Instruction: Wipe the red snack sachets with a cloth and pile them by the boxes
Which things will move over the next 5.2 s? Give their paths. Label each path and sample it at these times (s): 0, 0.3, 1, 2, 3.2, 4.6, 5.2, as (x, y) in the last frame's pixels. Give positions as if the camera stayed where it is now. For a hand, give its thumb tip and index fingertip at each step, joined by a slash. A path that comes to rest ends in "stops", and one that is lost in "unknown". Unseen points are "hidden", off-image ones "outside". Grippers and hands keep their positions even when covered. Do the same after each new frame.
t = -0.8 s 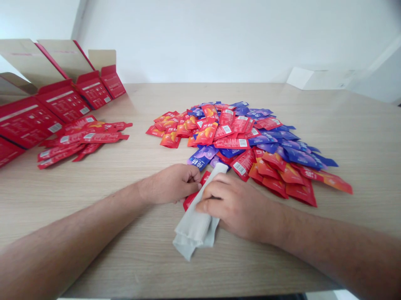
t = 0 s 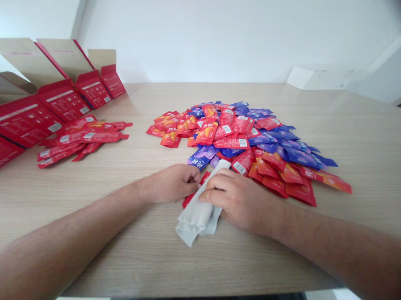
white folded cloth: (199, 210) (199, 215) (199, 222) (189, 218) (196, 213) (200, 218) (204, 207)
red snack sachet: (191, 196) (191, 198) (192, 199) hidden (96, 129) stops
red snack sachet: (170, 139) (170, 139) (170, 139) (170, 139) (166, 166) (191, 204) (191, 202)
right hand: (212, 204)/(202, 202) (212, 205)/(202, 202) (209, 210)/(200, 210) (207, 207)/(187, 210) (211, 203)/(195, 203) (211, 209)/(203, 208) (212, 207)/(203, 205)

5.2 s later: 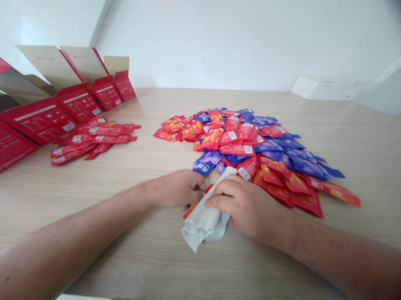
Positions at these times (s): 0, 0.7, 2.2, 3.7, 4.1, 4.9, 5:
white folded cloth: (206, 216) (203, 222) (202, 220) (199, 235) (201, 225) (203, 219) (198, 236)

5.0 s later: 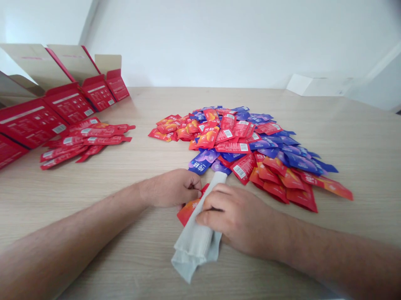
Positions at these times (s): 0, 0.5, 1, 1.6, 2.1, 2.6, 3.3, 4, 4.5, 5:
white folded cloth: (197, 234) (203, 212) (197, 236) (197, 228) (198, 225) (196, 229) (195, 231) (215, 191) (218, 188) (214, 192)
red snack sachet: (189, 211) (187, 208) (188, 211) (187, 211) (187, 209) (187, 209) (187, 211) (171, 199) hidden hidden
left hand: (201, 197)/(197, 202) (199, 197)/(197, 202) (201, 197)/(196, 201) (200, 198)/(197, 202) (202, 198)/(197, 202) (201, 198)/(196, 201) (201, 198)/(196, 201) (185, 189)/(176, 189) unknown
right hand: (211, 218)/(203, 217) (213, 212)/(204, 209) (209, 221)/(202, 219) (211, 216)/(203, 214) (210, 218)/(202, 216) (210, 217)/(201, 216) (209, 220)/(201, 218) (225, 184)/(214, 174) (227, 179)/(218, 170) (224, 185)/(215, 175)

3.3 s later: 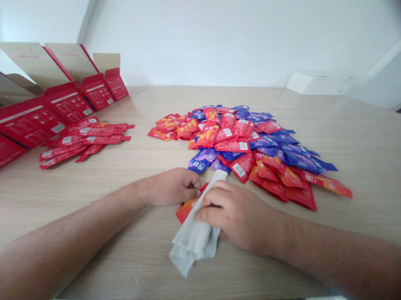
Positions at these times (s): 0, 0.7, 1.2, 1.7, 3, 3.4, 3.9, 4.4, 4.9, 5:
white folded cloth: (195, 231) (215, 190) (218, 187) (213, 191) (194, 236) (199, 219) (194, 225) (199, 215) (195, 224) (196, 227)
red snack sachet: (187, 210) (170, 198) hidden hidden (191, 206) stops
left hand: (201, 197)/(196, 200) (184, 188)/(175, 189) unknown
right hand: (208, 219)/(200, 217) (225, 183)/(214, 173) (227, 178)/(218, 169) (224, 184)/(215, 174) (207, 221)/(200, 219) (210, 215)/(201, 213) (208, 214)/(199, 209) (208, 213)/(200, 209) (206, 217)/(200, 213) (207, 218)/(199, 214)

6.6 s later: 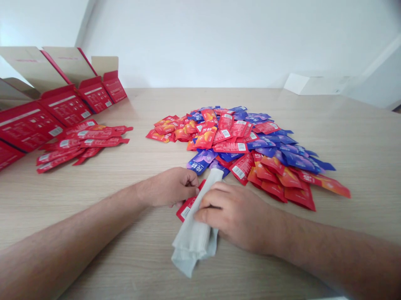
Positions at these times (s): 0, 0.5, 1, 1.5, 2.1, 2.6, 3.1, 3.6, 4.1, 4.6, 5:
white folded cloth: (195, 231) (199, 211) (195, 231) (199, 216) (196, 227) (200, 211) (196, 228) (200, 211) (195, 225) (198, 217) (196, 226)

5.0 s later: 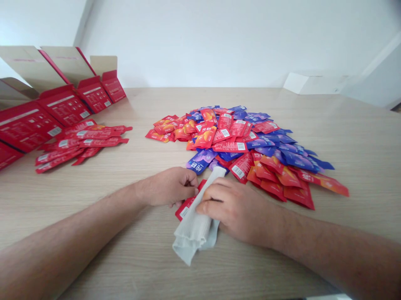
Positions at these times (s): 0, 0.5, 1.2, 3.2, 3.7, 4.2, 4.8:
white folded cloth: (196, 223) (199, 210) (200, 208) (181, 243) (180, 254) (183, 251) (188, 247)
red snack sachet: (187, 207) (185, 205) (185, 206) (145, 151) (97, 145) (46, 138) (46, 138)
left hand: (199, 195)/(195, 196) (199, 195)/(195, 196) (199, 195)/(195, 197) (141, 143)/(136, 146) unknown
right hand: (210, 210)/(200, 208) (212, 206)/(201, 205) (213, 205)/(202, 203) (197, 226)/(179, 230) (198, 235)/(174, 244) (199, 234)/(181, 239) (201, 235)/(186, 236)

